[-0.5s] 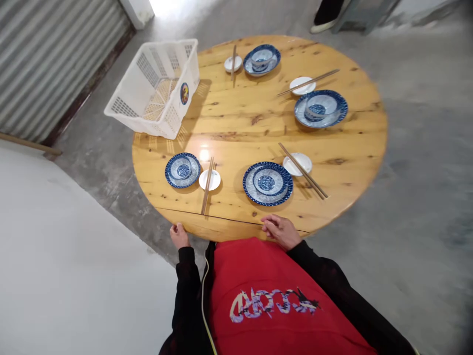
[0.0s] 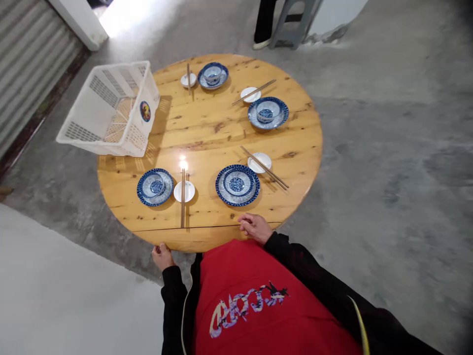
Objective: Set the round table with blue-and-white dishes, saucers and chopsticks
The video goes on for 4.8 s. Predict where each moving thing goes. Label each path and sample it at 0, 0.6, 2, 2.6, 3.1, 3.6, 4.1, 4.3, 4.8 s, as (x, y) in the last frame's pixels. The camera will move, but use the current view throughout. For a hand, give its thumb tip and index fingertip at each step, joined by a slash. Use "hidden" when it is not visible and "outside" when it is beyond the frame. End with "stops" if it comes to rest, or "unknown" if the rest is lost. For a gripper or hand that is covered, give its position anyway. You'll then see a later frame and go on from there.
left hand: (162, 243)/(159, 243) (163, 246)/(163, 244) (166, 247)/(168, 246) (166, 247)/(169, 246) unknown
right hand: (242, 223)/(239, 223) (250, 219)/(250, 221) (243, 220)/(244, 224) (246, 218)/(246, 222) (242, 224)/(246, 230) (237, 230)/(243, 233) (235, 229)/(242, 233) (238, 230)/(244, 233) (240, 228)/(244, 230)

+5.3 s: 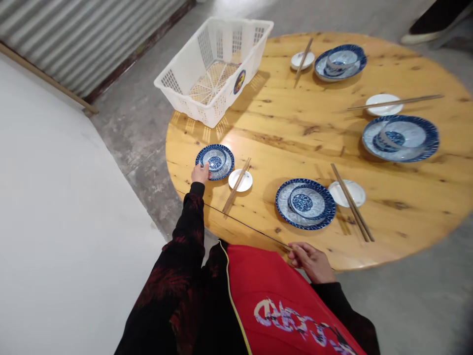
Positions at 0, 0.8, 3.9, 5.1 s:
blue-and-white bowl: (214, 161) (242, 160) (321, 202) (373, 267)
blue-and-white plate: (215, 163) (215, 163) (214, 151) (306, 198)
blue-and-white bowl: (306, 202) (306, 202) (318, 207) (365, 270)
left hand: (209, 163)/(209, 168) (230, 166)/(233, 168) (200, 163)/(201, 168) (282, 194)/(278, 203)
right hand: (290, 245)/(290, 248) (292, 241)/(291, 247) (321, 210)/(321, 212) (368, 273)/(357, 274)

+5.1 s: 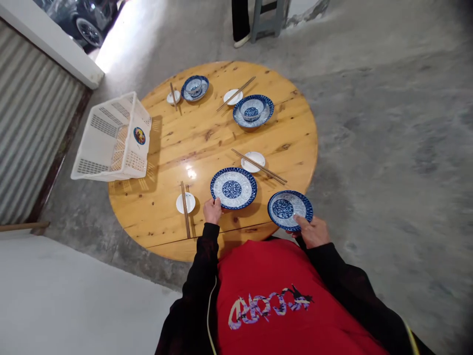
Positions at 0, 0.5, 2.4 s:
blue-and-white bowl: (290, 209) (290, 209) (309, 215)
blue-and-white plate: (234, 188) (234, 188) (240, 204)
blue-and-white bowl: (290, 214) (290, 213) (307, 220)
blue-and-white plate: hidden (234, 191) (240, 207)
left hand: (218, 198)/(221, 205) (220, 198)/(220, 209) (232, 216)/(230, 219)
right hand: (292, 215)/(292, 220) (294, 215)/(294, 220) (314, 220)/(315, 229)

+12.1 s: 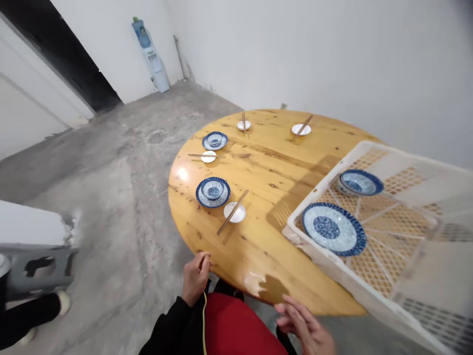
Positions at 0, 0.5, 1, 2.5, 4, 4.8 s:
blue-and-white bowl: (214, 140) (214, 140) (214, 140) (214, 140) (221, 184) (220, 187)
left hand: (209, 257)/(213, 259) (185, 270)/(190, 271) (147, 208)/(152, 211) (207, 131)/(205, 135) (219, 175)/(222, 177) (218, 178)/(223, 179)
right hand: (288, 307)/(284, 300) (282, 304)/(282, 296) (186, 232)/(194, 236) (206, 193)/(207, 199) (189, 202)/(191, 211) (189, 201)/(192, 210)

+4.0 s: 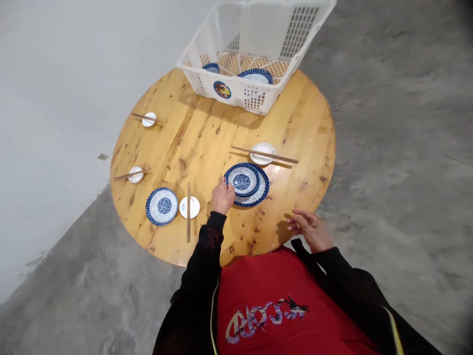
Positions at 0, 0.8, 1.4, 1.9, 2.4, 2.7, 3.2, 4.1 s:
blue-and-white bowl: (242, 180) (244, 182) (245, 187) (252, 191) (298, 214) (304, 218) (319, 222) (317, 218)
blue-and-white plate: (162, 206) (162, 206) (164, 209) (167, 203) (169, 197) (171, 193) (198, 190) (246, 184)
blue-and-white bowl: (249, 185) (249, 185) (249, 185) (256, 194) (300, 218) (305, 223) (319, 227) (317, 223)
left hand: (229, 185)/(229, 182) (233, 186)/(230, 183) (164, 221)/(169, 222) unknown
right hand: (290, 214)/(293, 212) (289, 213)/(292, 211) (256, 191)/(259, 192) (256, 200)/(258, 197) (298, 225)/(302, 225) (304, 228)/(308, 230) (316, 232)/(320, 233) (314, 229)/(317, 231)

